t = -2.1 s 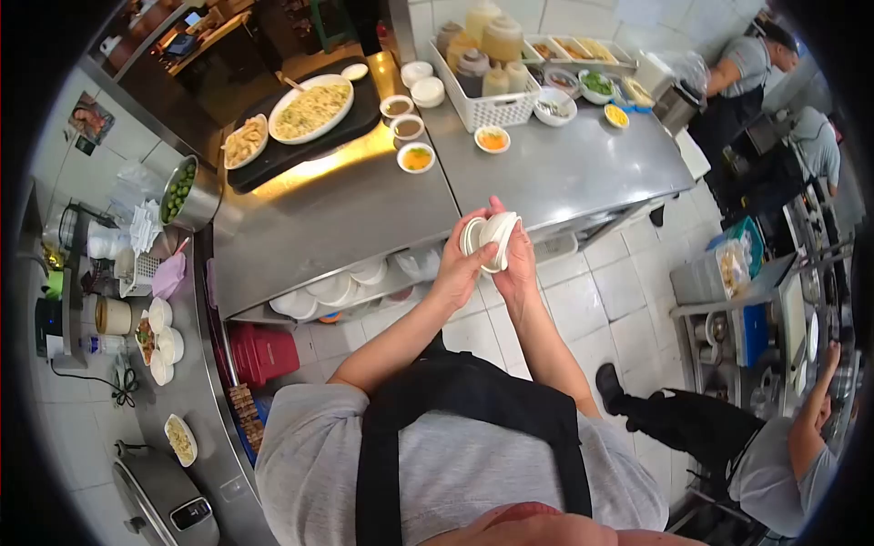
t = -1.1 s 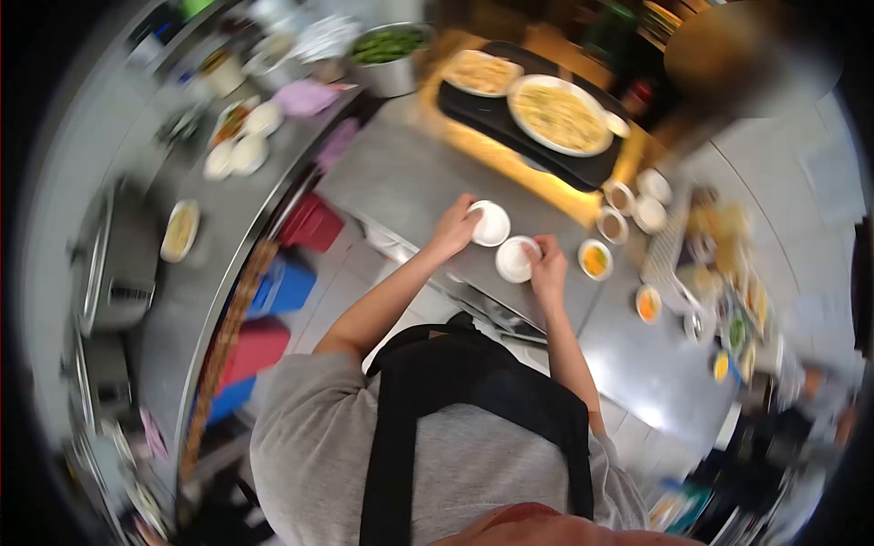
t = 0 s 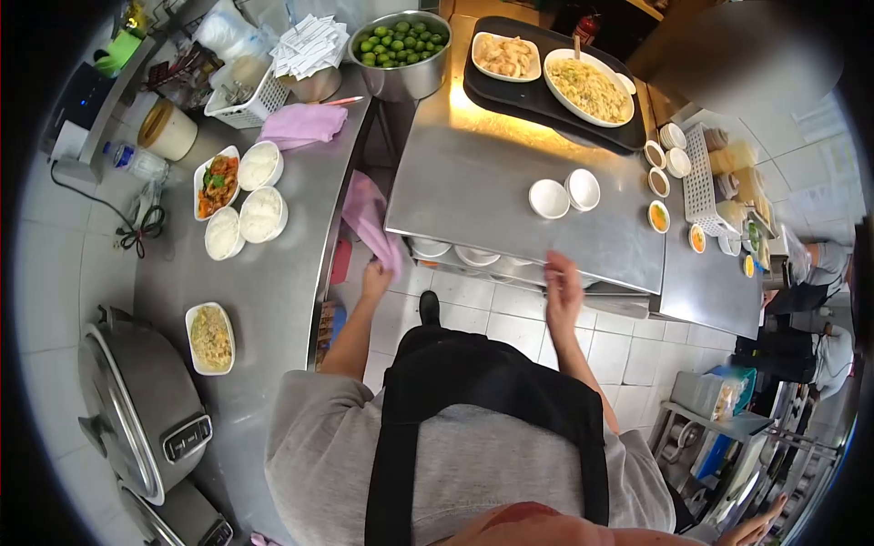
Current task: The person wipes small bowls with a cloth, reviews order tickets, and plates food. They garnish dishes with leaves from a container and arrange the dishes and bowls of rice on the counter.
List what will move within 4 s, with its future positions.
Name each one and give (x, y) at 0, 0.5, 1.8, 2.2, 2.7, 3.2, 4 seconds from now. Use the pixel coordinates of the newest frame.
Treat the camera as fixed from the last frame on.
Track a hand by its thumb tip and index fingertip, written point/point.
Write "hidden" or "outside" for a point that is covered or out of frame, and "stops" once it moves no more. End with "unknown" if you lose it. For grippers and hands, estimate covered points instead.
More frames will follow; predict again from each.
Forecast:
small white bowl: (548, 198) (548, 198) (575, 235) (531, 210) (488, 174) stops
pink wiping cloth: (370, 218) (487, 367) (574, 267) (559, 250) (577, 244) (571, 246) (583, 257)
left hand: (389, 269)/(389, 271) (467, 368)/(469, 320) (571, 241)/(574, 235) (534, 186)/(556, 197) (482, 163)/(490, 152) (548, 213)/(567, 196) (538, 210)/(550, 195)
right hand: (550, 272)/(549, 257) (505, 345)/(490, 358) (584, 253)/(581, 239) (518, 247)/(523, 227) (579, 251)/(588, 229) (532, 239)/(526, 227) (578, 277)/(569, 265)

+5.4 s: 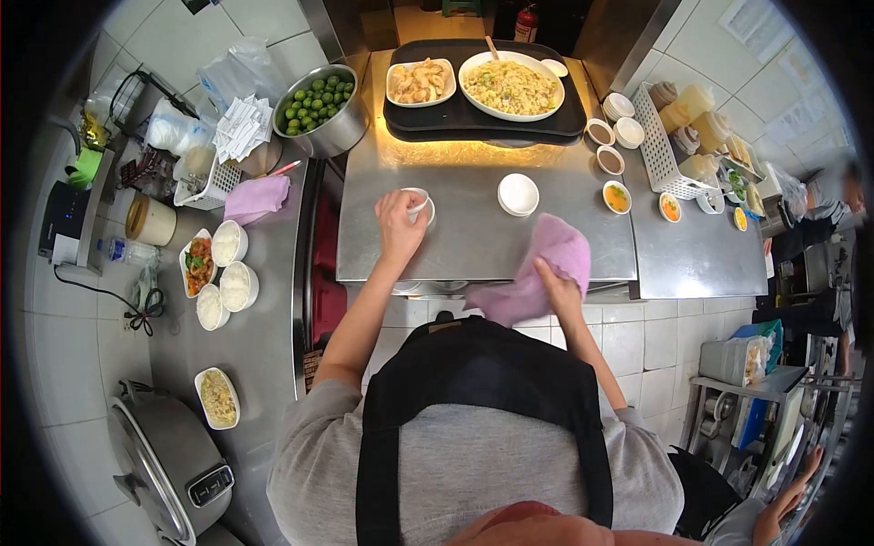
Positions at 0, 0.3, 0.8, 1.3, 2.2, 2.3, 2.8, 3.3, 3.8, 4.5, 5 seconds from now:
small white bowl: (518, 194) (518, 194) (518, 183) (525, 226) (410, 204) (410, 204) (410, 204) hidden hidden hidden hidden
small white bowl: hidden hidden hidden (512, 185) (512, 185) (515, 185) (524, 226) (428, 204) (409, 203) (409, 203) hidden
small white bowl: hidden hidden hidden hidden hidden hidden (511, 176) (511, 176) (513, 176) (466, 212) (410, 199)
pink wiping cloth: (544, 270) (559, 266) (546, 251) (554, 254) (540, 258) (534, 257) (558, 257) (493, 253) (529, 249) (503, 251) (488, 248)
left hand: (422, 211)/(417, 196) (502, 222)/(509, 207) (515, 201)/(519, 194) (523, 240)/(532, 224) (493, 205)/(497, 191) (510, 205)/(513, 197) (514, 226)/(521, 210) (443, 209)/(423, 203) (511, 203)/(512, 195) (453, 197)/(471, 186) (425, 219)/(405, 200)
right hand: (532, 278)/(530, 261) (552, 285)/(555, 275) (540, 251)/(547, 237) (550, 234)/(550, 226) (536, 260)/(541, 240) (531, 253)/(534, 236) (538, 229)/(535, 216) (506, 228)/(512, 214) (550, 238)/(558, 225) (481, 244)/(481, 217) (482, 232)/(486, 210)

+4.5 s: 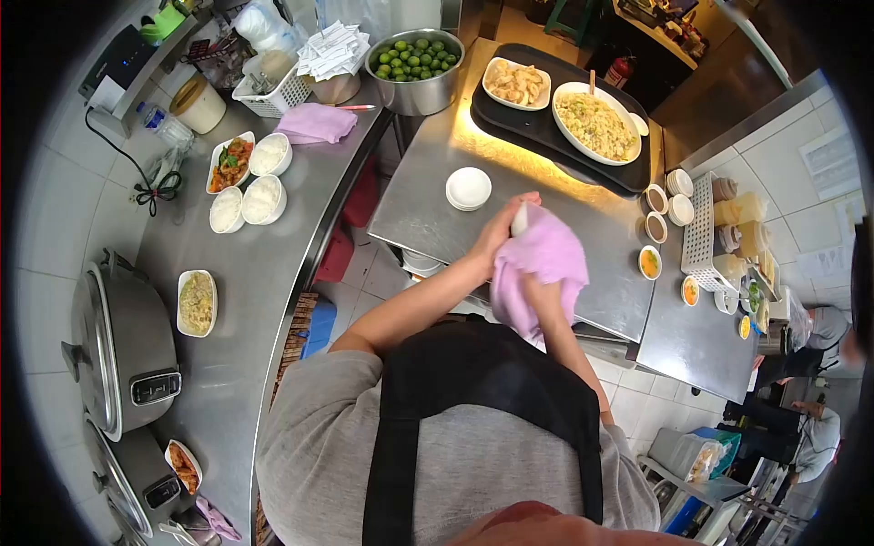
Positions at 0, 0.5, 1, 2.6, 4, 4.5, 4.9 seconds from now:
small white bowl: (520, 220) (471, 186) (613, 246) hidden hidden hidden hidden
pink wiping cloth: (541, 269) (529, 258) (572, 359) (337, 259) hidden hidden hidden
square white dish of glazed chicken: (183, 467) (183, 467) (183, 467) (183, 467) (183, 467) (183, 469) (198, 477)
left hand: (518, 201)/(538, 198) (479, 210)/(468, 184) (607, 265)/(634, 230) (316, 370)/(313, 361) (215, 462)/(217, 458) (199, 476)/(204, 478) (210, 497)/(209, 491)
right hand: (523, 255)/(533, 230) (525, 244)/(535, 225) (575, 372)/(585, 362) (351, 190)/(347, 191) (366, 150)/(375, 139) (369, 205)/(372, 182) (207, 483)/(210, 477)

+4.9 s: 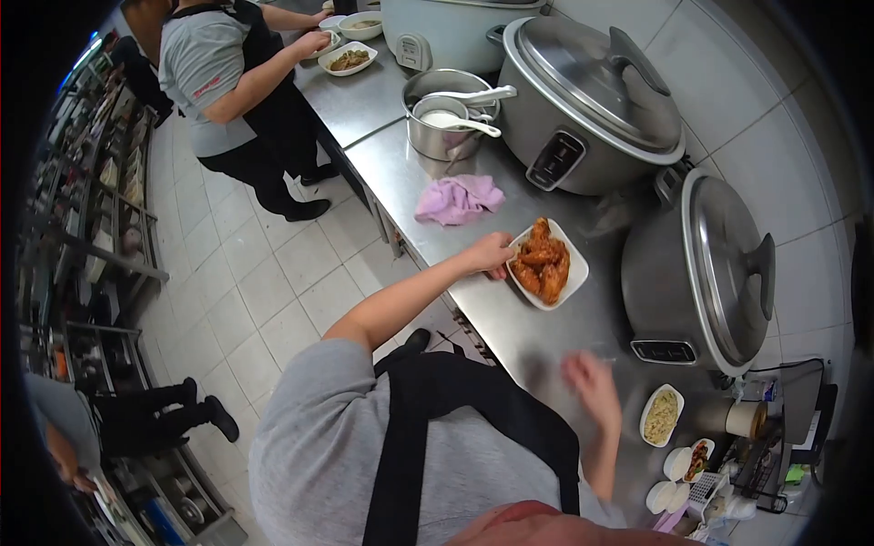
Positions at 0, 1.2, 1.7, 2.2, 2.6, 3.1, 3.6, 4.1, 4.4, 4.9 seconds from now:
square white dish of glazed chicken: (545, 263) (526, 279) stops
metal tongs: hidden (473, 81) (629, 244) (579, 297) (595, 282) (592, 278) (570, 276) (537, 282) (527, 274) (557, 268)
left hand: (510, 252)/(512, 247) (462, 280)/(470, 270) (485, 261)/(490, 247) (497, 258)/(509, 242) (496, 258)/(507, 243) (496, 258)/(509, 243) (495, 258)/(510, 243) (485, 257)/(491, 247) (485, 256)/(492, 245) (475, 248)/(482, 240)
right hand: (568, 367)/(568, 369) (483, 108)/(493, 96) (643, 291)/(650, 269) (582, 319)/(588, 318) (604, 305)/(613, 301) (604, 303)/(611, 300) (590, 291)/(596, 284) (562, 294)/(563, 276) (562, 277)/(556, 268) (583, 285)/(582, 267)

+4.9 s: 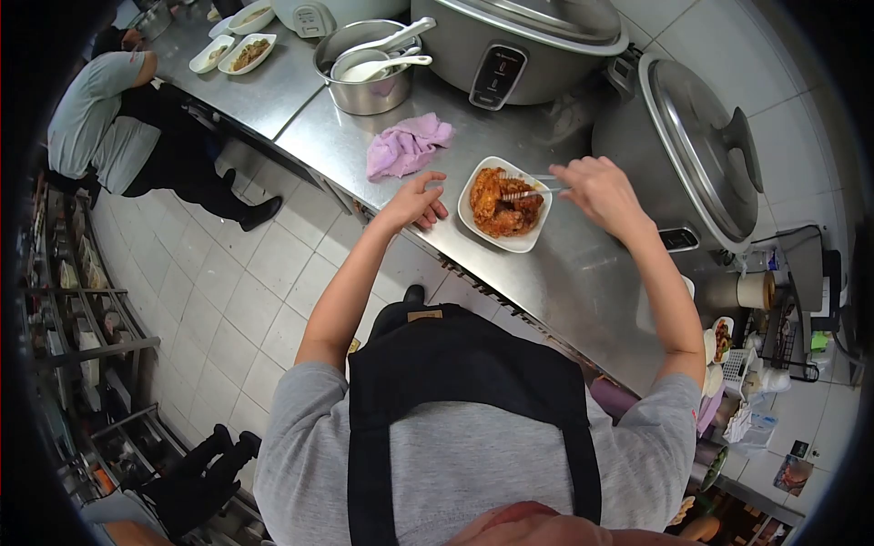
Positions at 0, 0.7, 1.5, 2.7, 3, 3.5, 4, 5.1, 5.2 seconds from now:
square white dish of glazed chicken: (504, 203) (504, 203) (504, 203) (667, 361) (684, 363) stops
printed order ticket: hidden hidden hidden (844, 317) (844, 317) (845, 323) (775, 463) outside outside
left hand: (439, 189)/(444, 179) (344, 246)/(349, 232) (407, 208)/(416, 197) (656, 363)/(656, 339) (691, 334)/(693, 306) (754, 357)/(766, 336) (777, 451)/(781, 447) outside outside
right hand: (566, 195)/(559, 176) (361, 19)/(365, 15) (371, 19)/(362, 3) (756, 347)/(753, 340) (828, 332)/(837, 335) (846, 327)/(854, 324) (752, 494)/(759, 485) outside outside

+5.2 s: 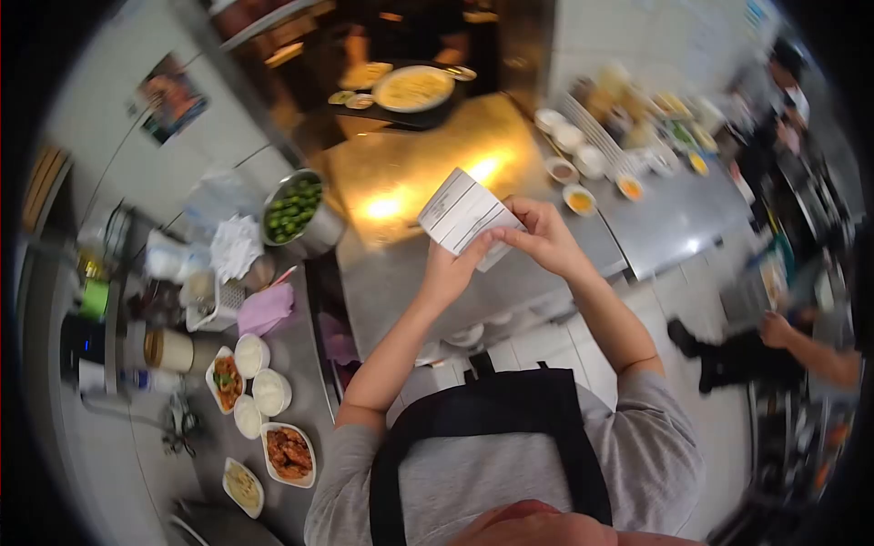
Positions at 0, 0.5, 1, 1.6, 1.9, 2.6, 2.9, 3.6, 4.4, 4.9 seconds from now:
printed order ticket: (466, 214) (718, 267) (760, 339) (792, 329) (804, 349) (799, 381) (805, 399) (801, 458) hidden hidden
printed order ticket: hidden (724, 313) (842, 333) (837, 327) (833, 337) (839, 328) (844, 338) hidden hidden hidden
left hand: (484, 234)/(482, 217) (706, 260)/(705, 240) (751, 339)/(753, 321) (787, 325)/(790, 301) (798, 345)/(803, 334) (791, 377)/(796, 360) (801, 382)/(803, 377) (804, 442)/(803, 442) unknown
right hand: (497, 228)/(489, 222) (732, 318)/(732, 308) (843, 338)/(843, 333) (842, 328)/(839, 327) (839, 337)/(834, 336) (846, 327)/(837, 321) (849, 333)/(840, 328) unknown

